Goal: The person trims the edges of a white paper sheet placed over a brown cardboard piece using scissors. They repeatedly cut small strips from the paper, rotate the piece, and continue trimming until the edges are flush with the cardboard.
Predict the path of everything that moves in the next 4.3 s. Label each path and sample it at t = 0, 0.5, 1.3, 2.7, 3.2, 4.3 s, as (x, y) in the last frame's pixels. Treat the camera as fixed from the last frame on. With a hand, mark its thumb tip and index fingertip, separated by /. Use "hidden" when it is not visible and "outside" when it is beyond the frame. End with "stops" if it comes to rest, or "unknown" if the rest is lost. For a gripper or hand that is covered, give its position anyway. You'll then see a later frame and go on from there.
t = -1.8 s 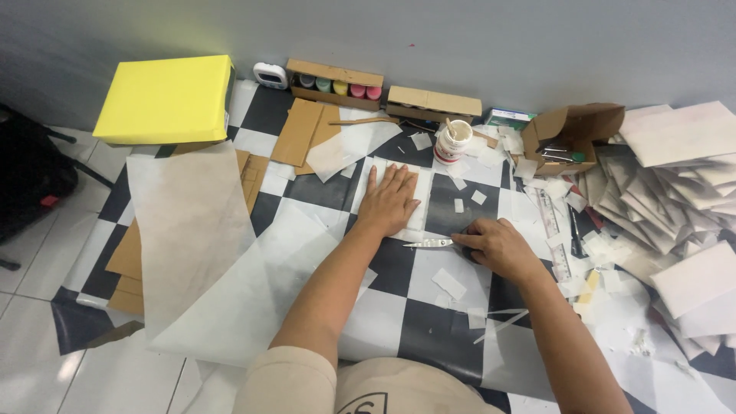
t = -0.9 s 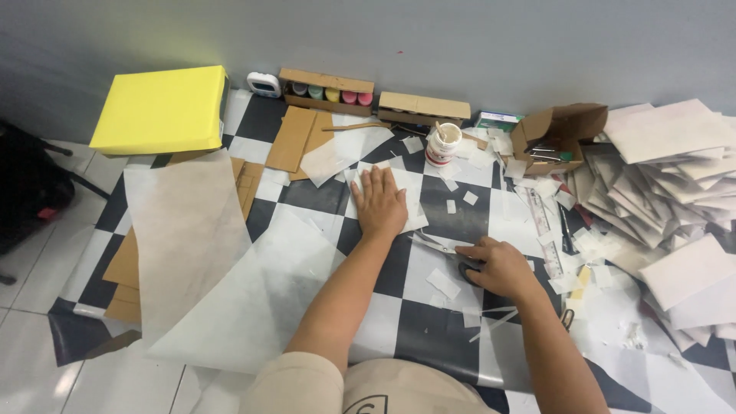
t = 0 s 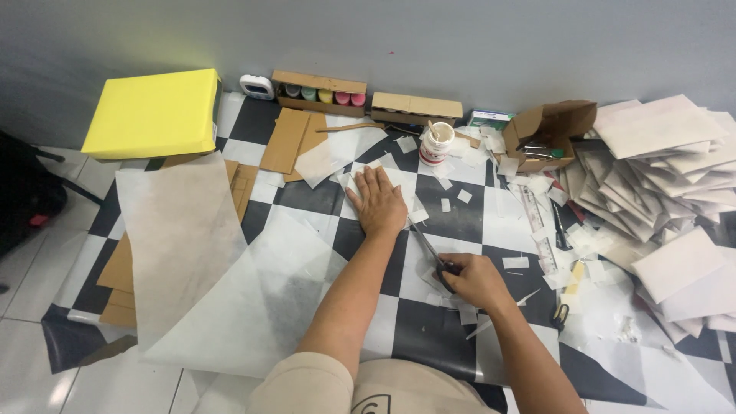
black-handled scissors: (435, 258) (431, 257) (432, 255) (477, 228) stops
left hand: (397, 185)/(379, 171) (397, 186)/(378, 171) (396, 186)/(378, 171) (397, 198)/(395, 179) (399, 189)/(385, 168) (393, 205)/(387, 184)
right hand: (442, 276)/(441, 258) (434, 276)/(437, 259) (436, 274)/(436, 259) (417, 229)/(427, 212) (398, 234)/(398, 227) (402, 195)/(401, 173)

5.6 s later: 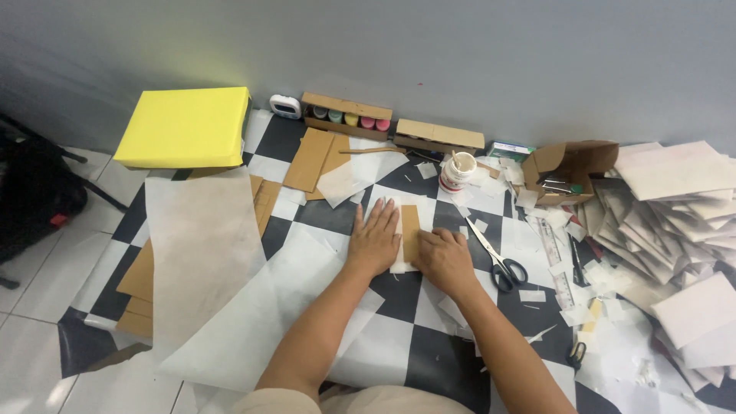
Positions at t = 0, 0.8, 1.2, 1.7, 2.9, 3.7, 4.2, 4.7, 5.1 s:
black-handled scissors: (493, 256) (493, 256) (493, 256) (493, 256) (490, 248) (486, 244) (445, 257) (447, 253) (451, 253)
cardboard piece wrapped in white paper: (404, 233) (405, 233) (405, 230) (410, 224) (386, 200) (381, 193) (387, 191) stops
left hand: (400, 233)/(397, 211) (401, 262)/(391, 209) (405, 252)/(382, 238) (413, 240)/(382, 218) (417, 212)/(418, 217) (409, 200)/(414, 207) (415, 200)/(417, 200) stops
right hand: (414, 256)/(420, 248) (413, 263)/(422, 253) (413, 261)/(421, 251) (418, 251)/(426, 242) (493, 272)/(493, 253) (491, 269)/(493, 254) (423, 280)/(442, 249) (425, 278)/(447, 249) (429, 274)/(450, 248)

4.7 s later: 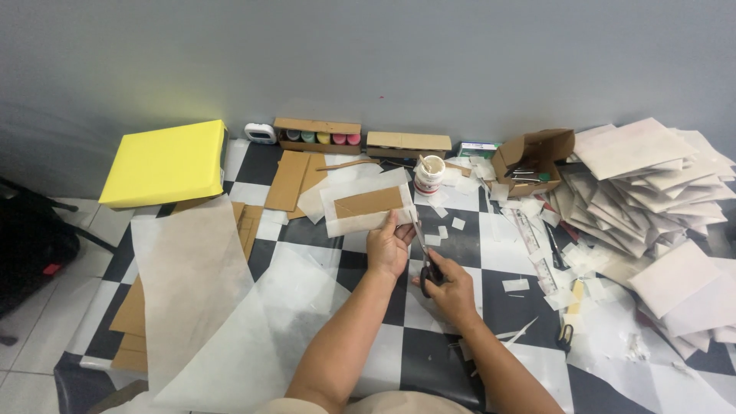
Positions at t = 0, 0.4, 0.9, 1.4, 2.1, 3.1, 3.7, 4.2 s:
black-handled scissors: (425, 254) (428, 254) (433, 251) (439, 252) (475, 241) (461, 224) stops
cardboard piece wrapped in white paper: (368, 202) (367, 202) (375, 204) (376, 204) (416, 244) (405, 230) (395, 245) (395, 245)
left hand: (395, 206)/(396, 205) (396, 208)/(394, 205) (402, 210)/(401, 206) (404, 212)/(406, 208) (411, 264)/(404, 239) (410, 246)/(402, 228) (424, 206)/(405, 184) (439, 186)/(424, 162)
right hand: (412, 282)/(430, 251) (415, 278)/(433, 250) (419, 272)/(436, 248) (423, 270)/(438, 250) (486, 254)/(489, 247) (451, 198)/(455, 198) (423, 160)/(416, 148) (442, 156)/(441, 152)

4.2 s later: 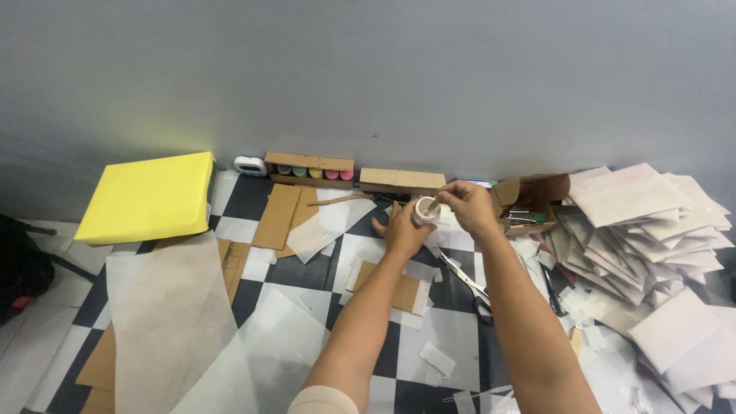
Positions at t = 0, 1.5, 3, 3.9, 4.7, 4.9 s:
flat glue spatula: (434, 205) (436, 260) (443, 263) (441, 263) (439, 261) (434, 262)
left hand: (436, 226)/(420, 200) (380, 296)/(387, 273) (412, 287)/(412, 261) (412, 287)/(411, 261) (413, 286)/(404, 254) (412, 286)/(404, 254)
right hand: (439, 195)/(438, 191) (453, 267)/(451, 258) (467, 274)/(463, 264) (460, 271)/(455, 264) (457, 269)/(453, 262) (450, 270)/(446, 264)

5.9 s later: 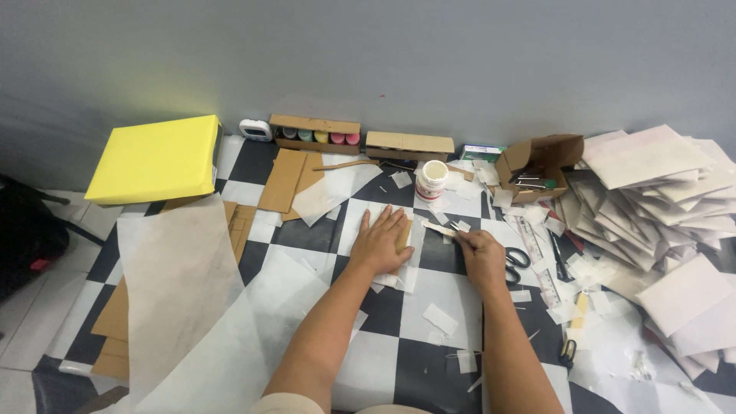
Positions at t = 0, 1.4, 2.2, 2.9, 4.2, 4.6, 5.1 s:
cardboard piece wrapped in white paper: (388, 246) (421, 249) (420, 251) (418, 254) (394, 240) stops
flat glue spatula: (444, 231) (442, 224) (433, 220) (426, 225) (439, 243) stops
left hand: (414, 248)/(407, 218) (408, 231)/(399, 215) (407, 234)/(408, 218) (407, 240)/(411, 222) (396, 246)/(402, 226) stops
right hand: (462, 237)/(458, 230) (458, 239)/(458, 228) (451, 233)/(449, 228) (444, 236)/(441, 232) (456, 247)/(452, 239) (461, 251)/(454, 243) (459, 253)/(455, 244)

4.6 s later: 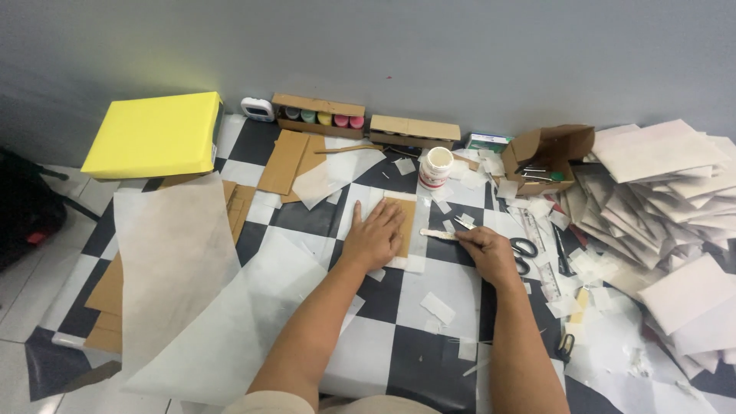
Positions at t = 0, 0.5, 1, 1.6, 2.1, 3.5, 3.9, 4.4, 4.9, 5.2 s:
flat glue spatula: (443, 235) (441, 234) (440, 238) (442, 240) (444, 232) (444, 221) (440, 217) (414, 202) (436, 233) (445, 223)
left hand: (399, 236)/(404, 215) (399, 233)/(404, 213) (397, 231)/(403, 214) (397, 230)/(404, 212) (399, 229)/(404, 212) (397, 229)/(406, 211) (397, 227)/(395, 206) stops
right hand: (462, 241)/(455, 233) (460, 243)/(456, 234) (459, 247)/(454, 239) (462, 250)/(457, 241) (463, 243)/(459, 233) (459, 234)/(457, 225) (444, 237)/(443, 228) (423, 222)/(421, 214) (449, 259)/(444, 254) (456, 246)/(451, 240)

